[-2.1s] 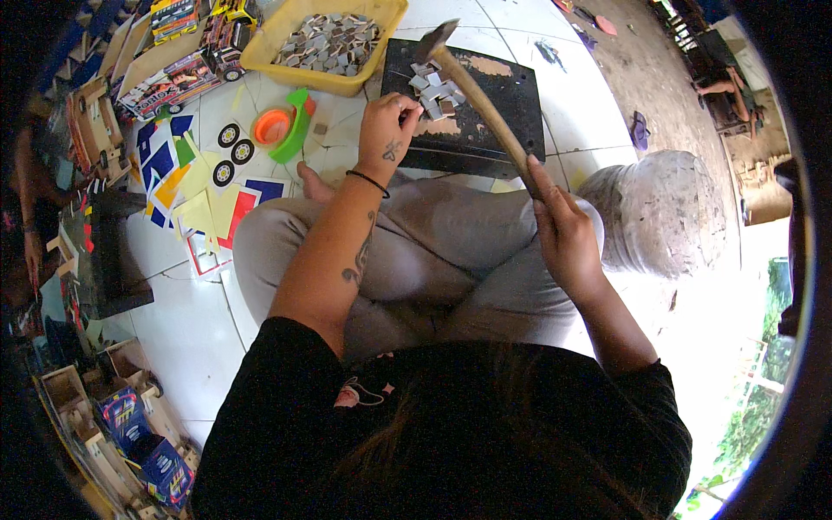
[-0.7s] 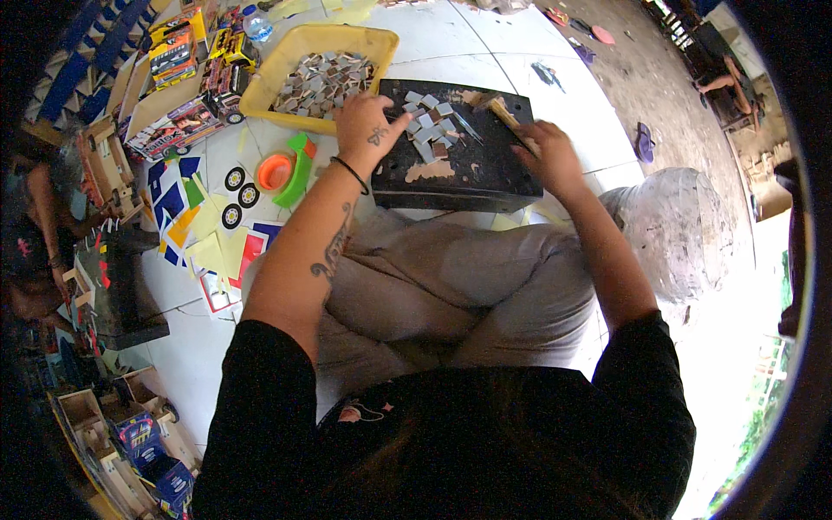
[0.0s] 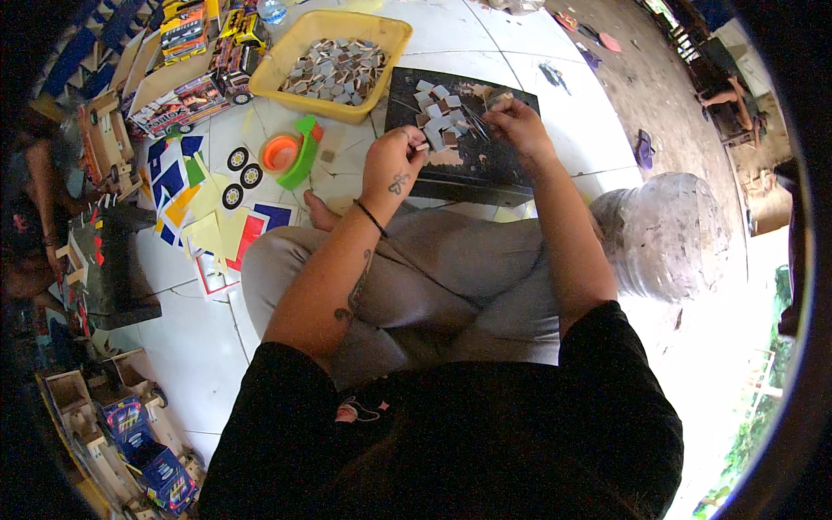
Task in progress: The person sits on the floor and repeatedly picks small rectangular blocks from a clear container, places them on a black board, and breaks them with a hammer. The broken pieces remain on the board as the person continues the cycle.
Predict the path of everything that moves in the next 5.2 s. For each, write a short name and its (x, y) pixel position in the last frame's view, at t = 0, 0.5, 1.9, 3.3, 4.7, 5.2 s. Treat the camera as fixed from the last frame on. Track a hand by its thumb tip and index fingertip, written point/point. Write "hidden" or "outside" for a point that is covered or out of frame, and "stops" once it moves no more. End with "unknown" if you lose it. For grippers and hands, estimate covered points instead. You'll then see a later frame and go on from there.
wooden-handled hammer: (534, 139) (534, 139) (534, 139) (485, 149) (492, 139) (544, 130)
small grey square piece: (421, 147) (422, 145) (423, 143) (414, 148) (413, 147) (404, 128)
thin metal nail: (482, 120) (437, 129) (425, 137) hidden hidden hidden
left hand: (426, 151)/(420, 143) (424, 149)/(418, 141) (425, 149)/(416, 141) (426, 145)/(421, 144) (428, 141)/(421, 140) (409, 123)/(404, 118)
right hand: (485, 112)/(483, 110) (438, 128)/(439, 127) (431, 134)/(434, 129) (530, 226)/(524, 184) (530, 219)/(526, 178) (564, 161)/(570, 150)

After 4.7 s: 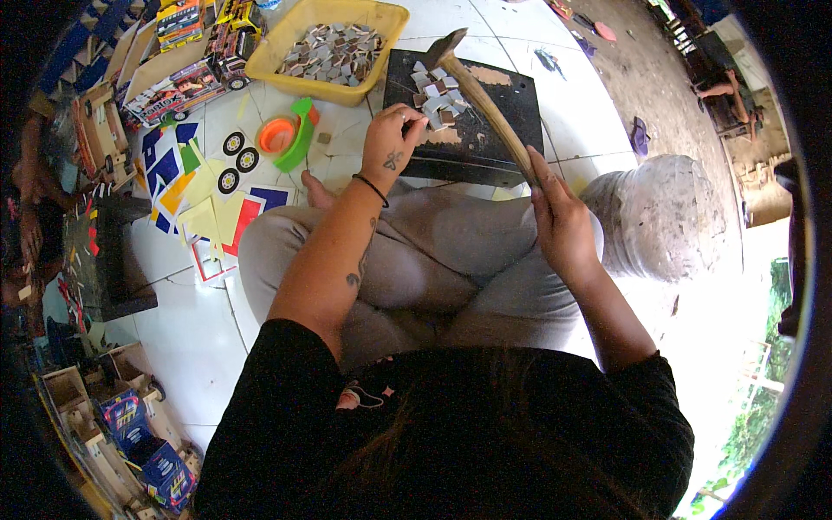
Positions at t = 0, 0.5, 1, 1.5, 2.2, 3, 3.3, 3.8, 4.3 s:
wooden-handled hammer: (491, 114) (541, 112) (533, 112) (534, 117) stops
small grey square piece: (411, 126) (402, 108) hidden hidden hidden hidden hidden hidden hidden
thin metal nail: hidden hidden hidden hidden (465, 95) (431, 116) (429, 116) (425, 113) hidden
left hand: (426, 121)/(419, 120) (407, 103)/(402, 99) (435, 117)/(425, 101) (442, 123)/(439, 103) (425, 131)/(421, 120) (425, 132)/(420, 123) (426, 133)/(420, 123) (427, 126)/(420, 119) (430, 124)/(422, 122)
right hand: (529, 195)/(525, 155) (561, 143)/(566, 132) (513, 122)/(513, 101) (486, 105)/(491, 106) (472, 100)/(474, 100) (438, 112)/(439, 108) (435, 117)/(436, 111) (430, 120)/(431, 112) (560, 158)/(560, 132)

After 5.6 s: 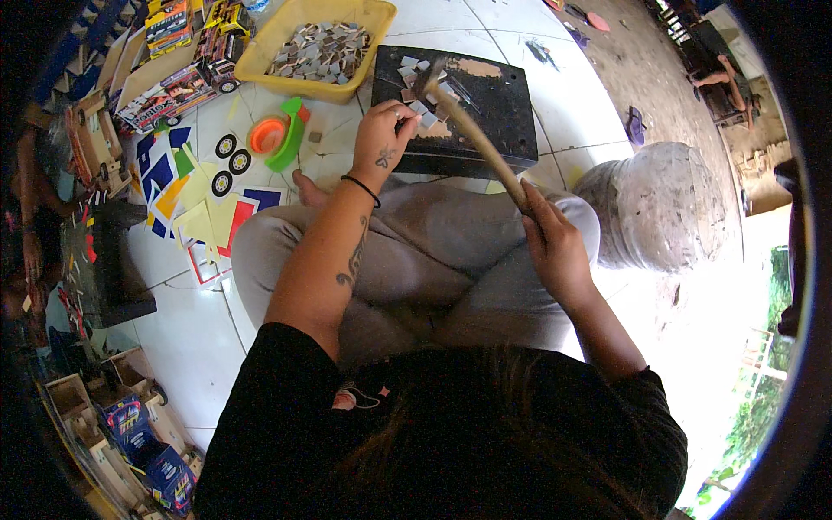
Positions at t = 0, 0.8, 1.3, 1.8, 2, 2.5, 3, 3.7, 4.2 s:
wooden-handled hammer: (480, 143) (526, 95) (522, 102) (522, 102) (522, 102) (522, 102) (522, 102) (523, 103) (492, 117)
thin metal nail: hidden hidden hidden (465, 94) (459, 80) (432, 98) (423, 113) hidden hidden
left hand: (418, 117)/(411, 119) (361, 66)/(352, 64) (430, 125)/(418, 116) (423, 131)/(418, 119) (418, 127)/(415, 117) (420, 128)/(415, 120) (421, 128)/(415, 119) (426, 121)/(420, 120) (424, 114)/(417, 115)
right hand: (528, 221)/(528, 181) (550, 129)/(551, 114) (470, 108)/(479, 103) (470, 94)/(474, 97) (453, 98)/(447, 95) (433, 105)/(435, 102) (430, 111)/(434, 110) (530, 129)/(533, 93) (549, 186)/(544, 157)

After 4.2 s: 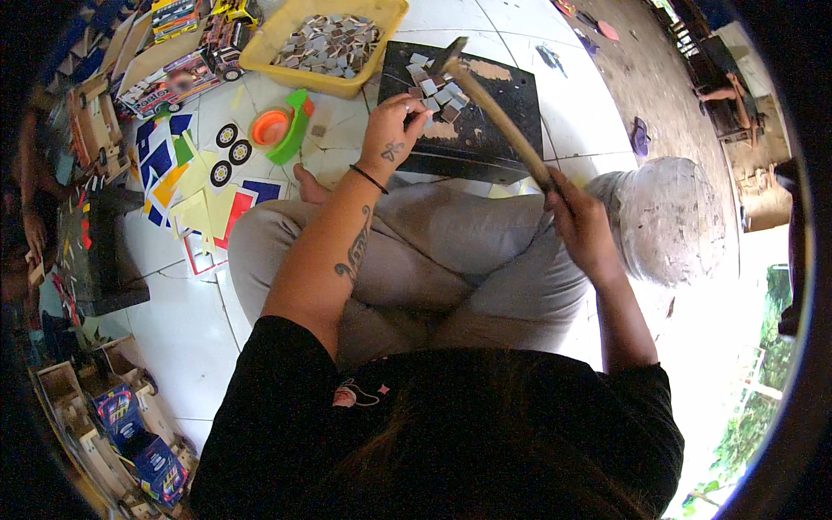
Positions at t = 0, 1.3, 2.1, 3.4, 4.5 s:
wooden-handled hammer: (501, 121) (515, 129) (533, 120) stops
small grey square piece: (415, 117) (409, 119) (435, 128) (442, 125) (417, 107)
left hand: (431, 114)/(424, 114) (423, 110)/(419, 108) (429, 142)/(422, 137) (440, 134)/(438, 132) (417, 109)/(412, 109)
right hand: (554, 194)/(551, 165) (556, 220)/(560, 188) (452, 133)/(457, 119) (455, 117)/(449, 128) (553, 165)/(558, 135)

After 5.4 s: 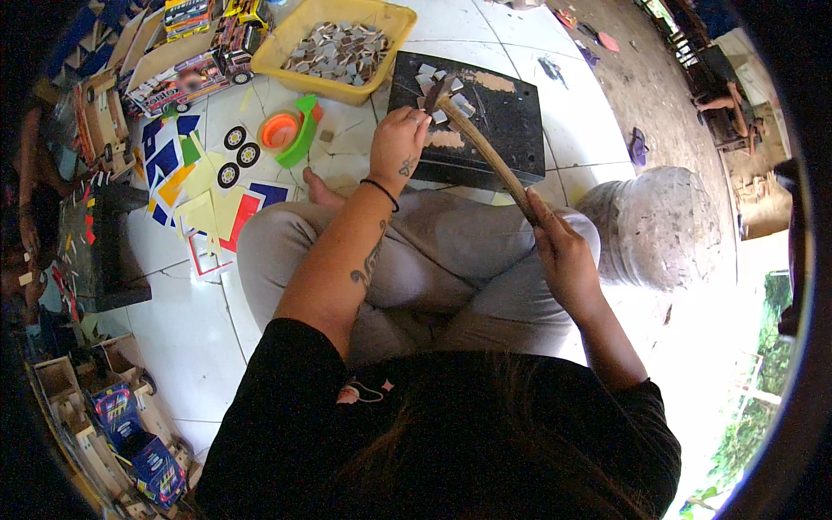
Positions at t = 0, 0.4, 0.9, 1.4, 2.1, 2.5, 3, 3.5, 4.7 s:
wooden-handled hammer: (489, 153) (494, 136) (522, 123) (524, 150) (495, 160) (489, 162) (463, 167) (471, 164) (484, 152)
small grey square piece: (426, 120) (425, 120) (426, 119) (408, 123) (415, 133) (393, 121) (393, 126) (394, 125) (431, 120)
left hand: (427, 120)/(421, 120) (428, 119)/(421, 120) (426, 118)/(420, 118) (416, 132)/(404, 120) (418, 138)/(423, 122) (395, 125)/(394, 115) (395, 128)/(393, 121) (396, 128)/(394, 125) (436, 123)/(430, 126)
right hand: (539, 232)/(537, 186) (541, 230)/(540, 183) (554, 214)/(556, 174) (550, 231)/(555, 195) (531, 236)/(532, 202) (526, 236)/(528, 198) (500, 235)/(496, 188) (506, 232)/(500, 190) (532, 239)/(531, 194)

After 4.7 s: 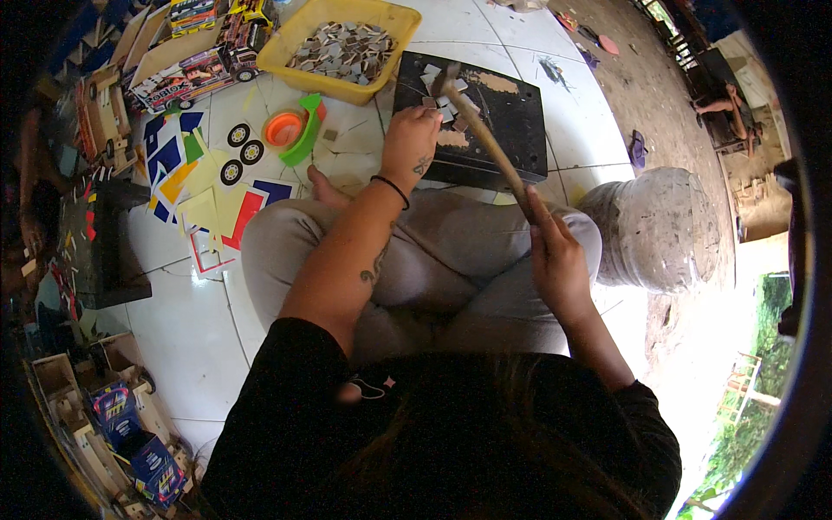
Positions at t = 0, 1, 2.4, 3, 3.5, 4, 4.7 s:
wooden-handled hammer: (490, 144) (553, 104) (540, 124) stops
small grey square piece: hidden hidden (413, 117) (434, 120) stops
thin metal nail: hidden hidden hidden (499, 102) (504, 98) (447, 107) (442, 110)
left hand: (441, 118)/(434, 121) (437, 113)/(429, 111) (413, 123)/(410, 107) (435, 125)/(433, 112) (439, 127)/(438, 114) (436, 123)/(431, 112) (435, 121)/(431, 112)
right hand: (535, 231)/(535, 186) (577, 170)/(581, 154) (478, 112)/(488, 106) (502, 98)/(501, 99) (499, 101)/(499, 99) (450, 105)/(454, 104) (446, 106)/(450, 103)

